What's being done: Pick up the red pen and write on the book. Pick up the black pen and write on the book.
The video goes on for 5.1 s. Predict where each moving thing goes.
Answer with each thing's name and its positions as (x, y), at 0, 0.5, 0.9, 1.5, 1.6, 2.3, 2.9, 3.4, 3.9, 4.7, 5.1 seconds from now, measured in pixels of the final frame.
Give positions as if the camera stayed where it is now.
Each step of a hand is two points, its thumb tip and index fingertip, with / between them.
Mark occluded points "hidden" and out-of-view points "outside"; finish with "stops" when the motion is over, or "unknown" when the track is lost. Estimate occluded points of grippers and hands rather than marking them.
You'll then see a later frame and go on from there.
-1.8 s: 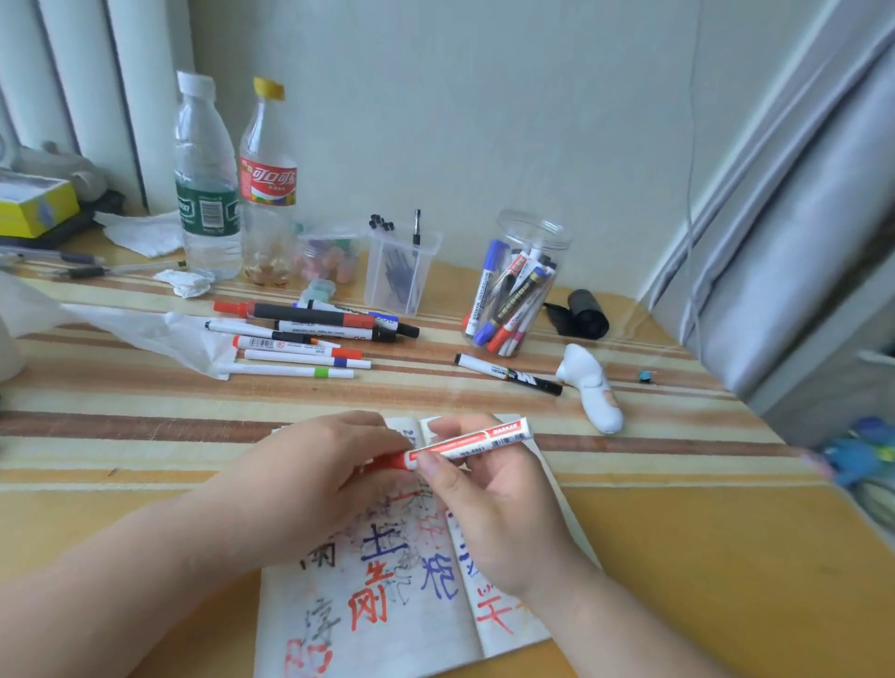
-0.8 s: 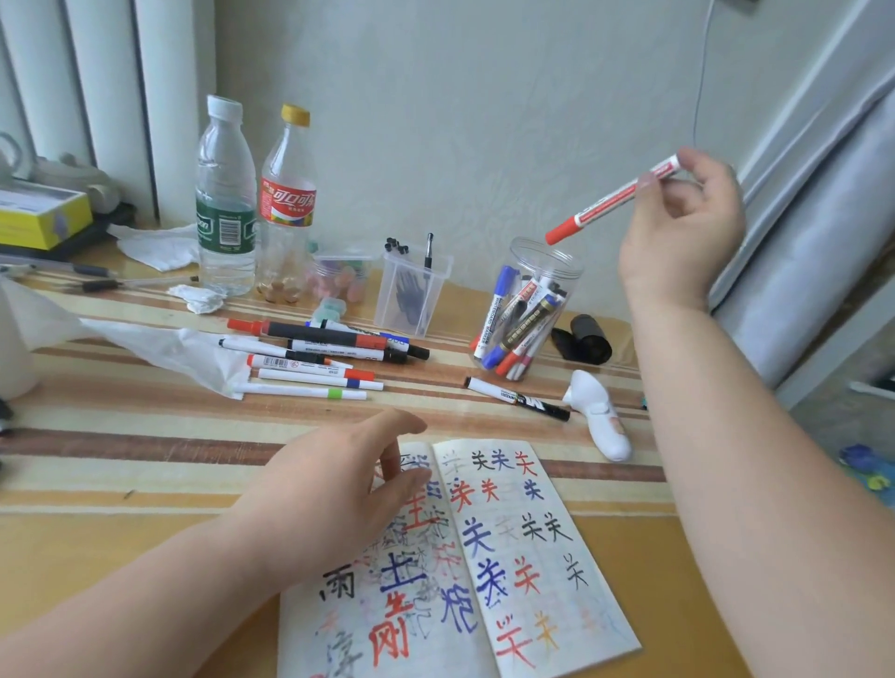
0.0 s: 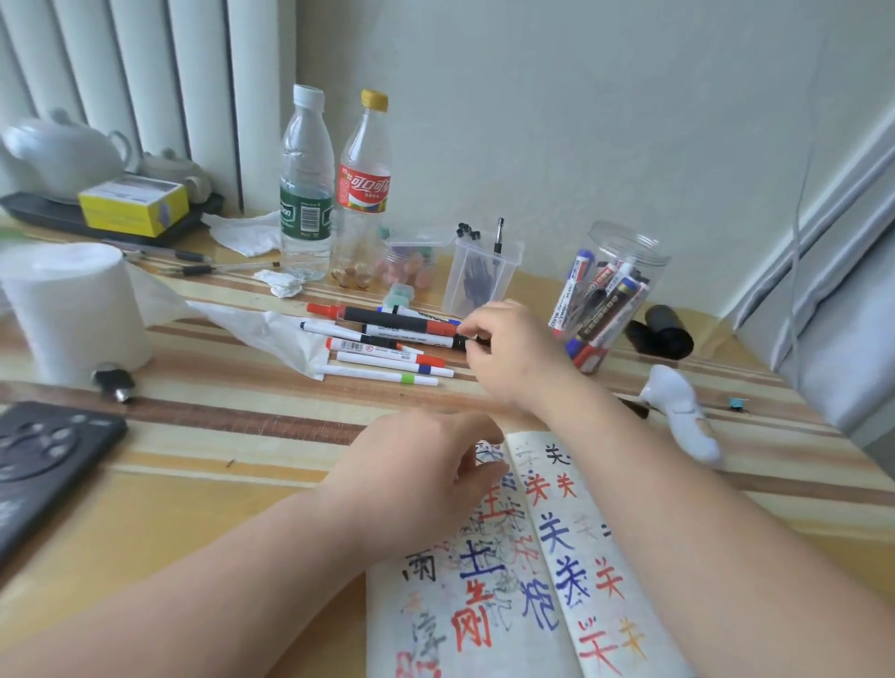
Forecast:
dark gray marker with red cap: (394, 322) (421, 309) (575, 435) (635, 501) (736, 463) (593, 555) (585, 566) (590, 572) (589, 578) (598, 558) (592, 557)
left hand: (503, 458)/(503, 435) (496, 457)/(491, 434) (530, 480)/(499, 431) (566, 533)/(515, 541) (519, 489)/(463, 514) (543, 486)/(515, 550) (548, 487)/(493, 548) (542, 485)/(502, 546) (549, 491)/(496, 548) (531, 480)/(516, 547) (533, 481)/(503, 550)
right hand: (474, 336)/(457, 328) (462, 322)/(455, 313) (499, 468)/(511, 471) (562, 467)/(585, 504) (653, 423)/(689, 463) (532, 591)/(547, 580) (528, 603)/(542, 598) (529, 611)/(541, 604) (527, 619)/(540, 613) (542, 597)/(559, 590) (537, 588)/(547, 580)

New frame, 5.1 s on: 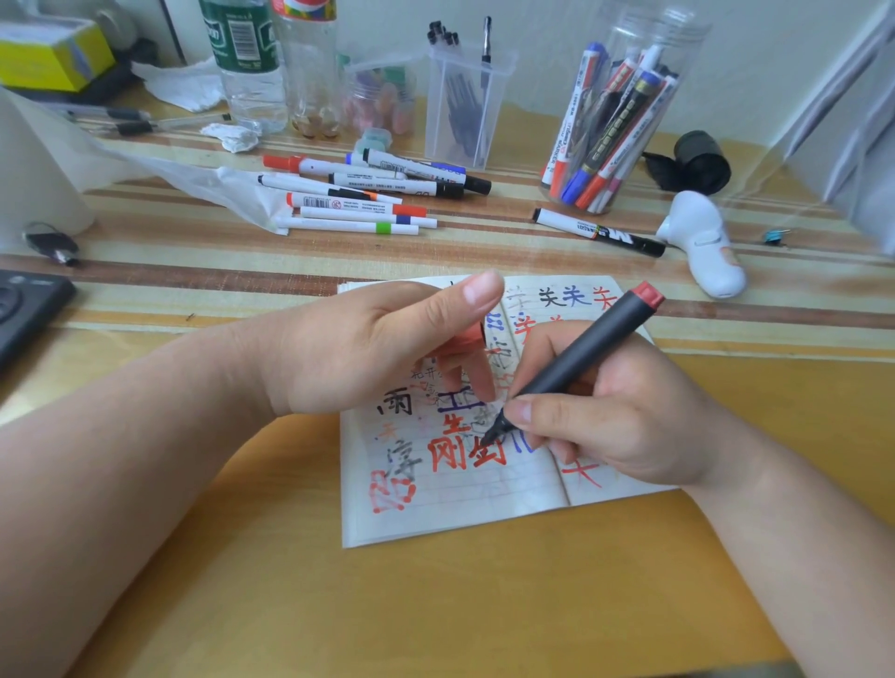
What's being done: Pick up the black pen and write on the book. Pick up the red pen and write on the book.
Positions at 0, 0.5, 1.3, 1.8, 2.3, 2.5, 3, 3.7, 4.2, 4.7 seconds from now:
dark gray marker with red cap: (569, 363) (633, 299) (601, 318) (583, 298) (554, 284) (558, 256) outside (642, 46) (592, 114) (592, 114)
white marker with barcode and red cap: (355, 206) (355, 206) (355, 206) (355, 206) (355, 206) (355, 206) (355, 206) (355, 206) (355, 206) (382, 156)
left hand: (497, 284)/(482, 379) (484, 343)/(462, 332) (488, 333)/(476, 359) (510, 314)/(487, 318) (507, 314)/(490, 294) (507, 296)/(499, 287) (476, 251)/(429, 277) (488, 256)/(479, 253) (417, 220)/(387, 276) (408, 241)/(398, 264)
right hand: (513, 406)/(527, 401) (574, 310)/(568, 303) (548, 330)/(545, 301) (524, 300)/(527, 325) (561, 273)/(556, 263) (566, 233)/(588, 194) outside outside/(631, 45) (402, 212)/(389, 202) (410, 187)/(411, 176)

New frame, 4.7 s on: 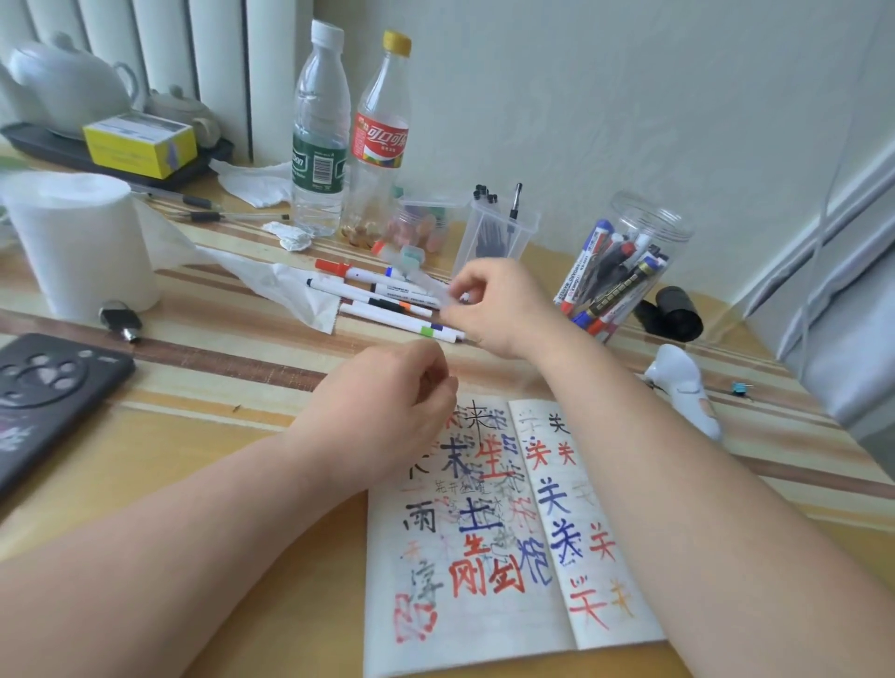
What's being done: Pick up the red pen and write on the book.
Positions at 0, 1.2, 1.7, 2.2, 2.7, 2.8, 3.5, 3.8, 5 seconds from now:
white marker with barcode and red cap: (427, 284) (645, 474) (666, 420) (545, 558) (541, 569) (545, 560) (542, 567) (539, 581) (535, 574)
left hand: (450, 372)/(438, 389) (533, 429)/(494, 486) (478, 369)/(432, 407) (488, 428)/(449, 459) (487, 430)/(450, 462) (487, 430)/(451, 464) (489, 433)/(452, 466) (489, 434)/(453, 467) (486, 435)/(464, 465)
right hand: (446, 312)/(449, 305) (569, 439)/(568, 450) (597, 395)/(632, 429) (468, 608)/(478, 580) (474, 595)/(478, 593) (478, 589)/(482, 587) (474, 602)/(483, 604) (473, 623)/(477, 621) (469, 609)/(469, 598)

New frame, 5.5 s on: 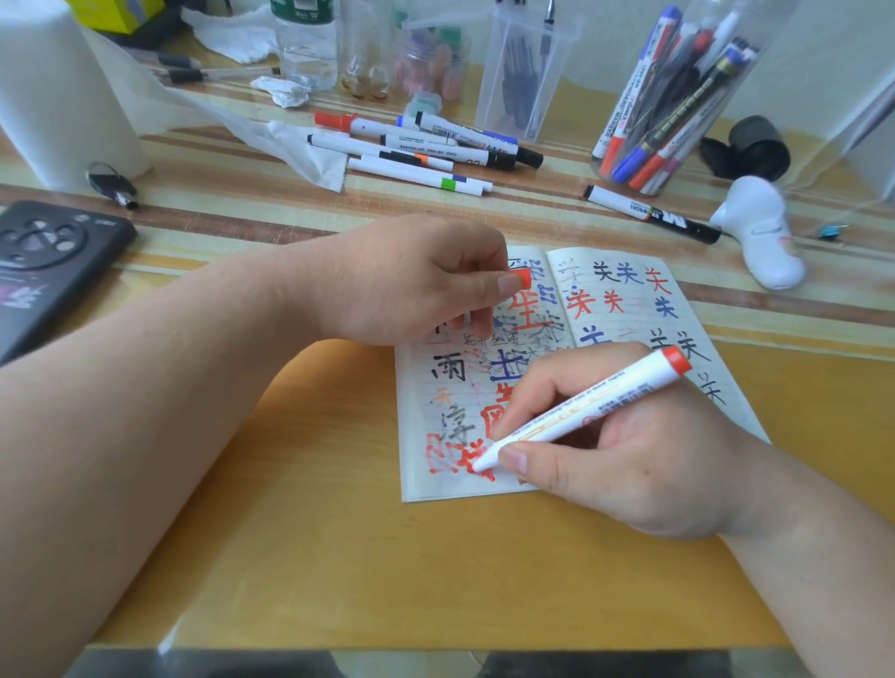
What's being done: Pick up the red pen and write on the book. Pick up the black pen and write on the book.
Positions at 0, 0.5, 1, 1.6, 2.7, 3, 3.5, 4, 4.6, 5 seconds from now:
white marker with barcode and red cap: (615, 354) (651, 314) (686, 276) (641, 295) (718, 78) outside hidden hidden hidden hidden
white whiteboard marker with black cap: (477, 138) (477, 138) (477, 138) (477, 138) (477, 138) (477, 138) (477, 138) (464, 134) (506, 162) (652, 193)

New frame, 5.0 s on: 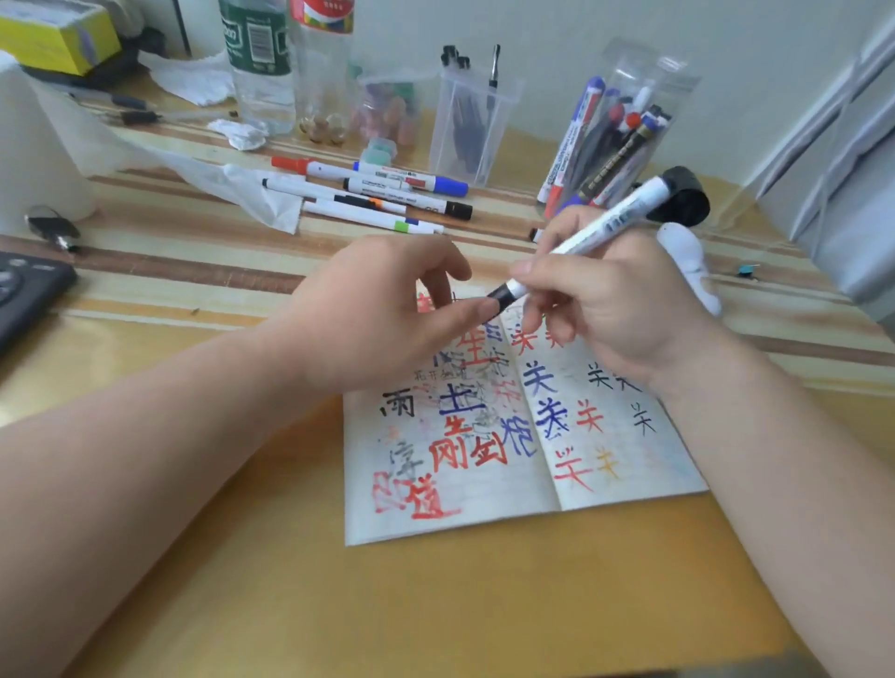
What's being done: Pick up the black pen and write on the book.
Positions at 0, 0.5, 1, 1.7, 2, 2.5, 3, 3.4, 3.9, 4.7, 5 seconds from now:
white whiteboard marker with black cap: (580, 243) (599, 297) (606, 357) (576, 415) (567, 421) (575, 425) (578, 417) (613, 395) (660, 346) (610, 367) (608, 356)
left hand: (496, 296)/(470, 281) (510, 303)/(471, 332) (488, 316)/(457, 349) (513, 360)/(486, 388) (507, 360)/(488, 390) (503, 363)/(484, 387) (491, 356)/(486, 378) (499, 361)/(500, 371) (494, 367)/(494, 364) (516, 372)/(514, 368) (508, 362)/(507, 361)
right hand: (512, 267)/(538, 264) (536, 294)/(527, 299) (538, 403)/(528, 393) (498, 462)/(500, 455) (489, 469)/(497, 467) (493, 472)/(503, 471) (506, 472)/(520, 477) (526, 452)/(531, 447) (577, 361)/(580, 362) (541, 382)/(545, 366) (576, 358)/(558, 349)

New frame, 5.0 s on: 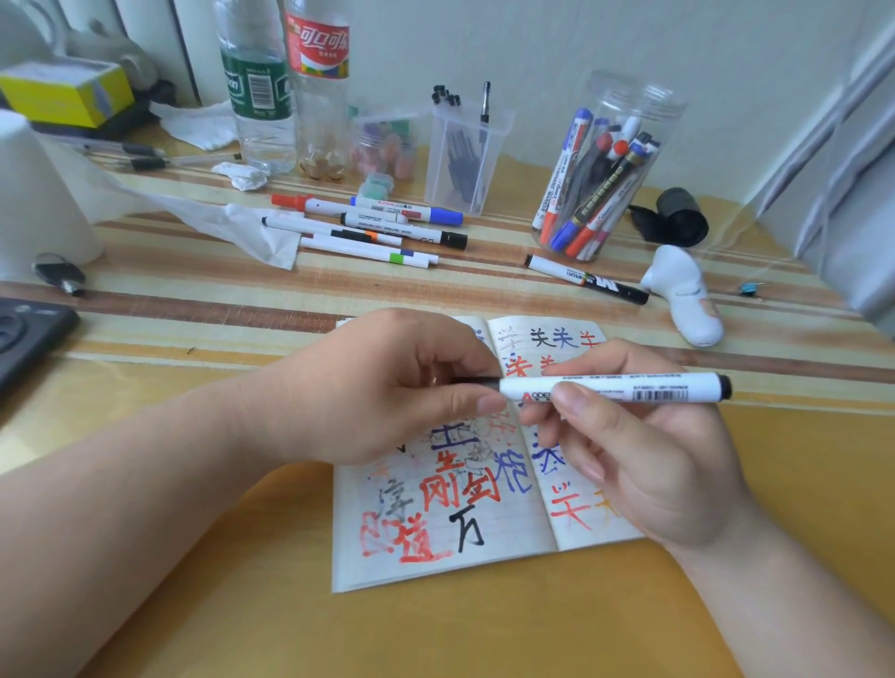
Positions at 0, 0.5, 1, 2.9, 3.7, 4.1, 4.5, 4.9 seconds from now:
white whiteboard marker with black cap: (597, 389) (598, 364) (605, 260) hidden hidden hidden hidden hidden
white marker with black cap and black label: (404, 229) (404, 229) (404, 229) (430, 192) (528, 289) (636, 244) (505, 326) (481, 340)
open notebook with Chinese characters: (513, 432) (513, 432) (513, 432) (487, 388) (439, 353) stops
left hand: (496, 396)/(496, 395) (510, 379)/(497, 370) (519, 315)/(523, 260) (481, 514)/(518, 446) (456, 311)/(428, 332) (365, 211)/(344, 295) (436, 294)/(421, 347) (437, 296)/(416, 346)
right hand: (560, 393)/(546, 382) (560, 355)/(554, 424) (606, 262)/(599, 264) (466, 227)/(453, 207) (470, 285)/(464, 303) (578, 238)/(584, 258) (451, 375)/(447, 374) (424, 393)/(427, 384)

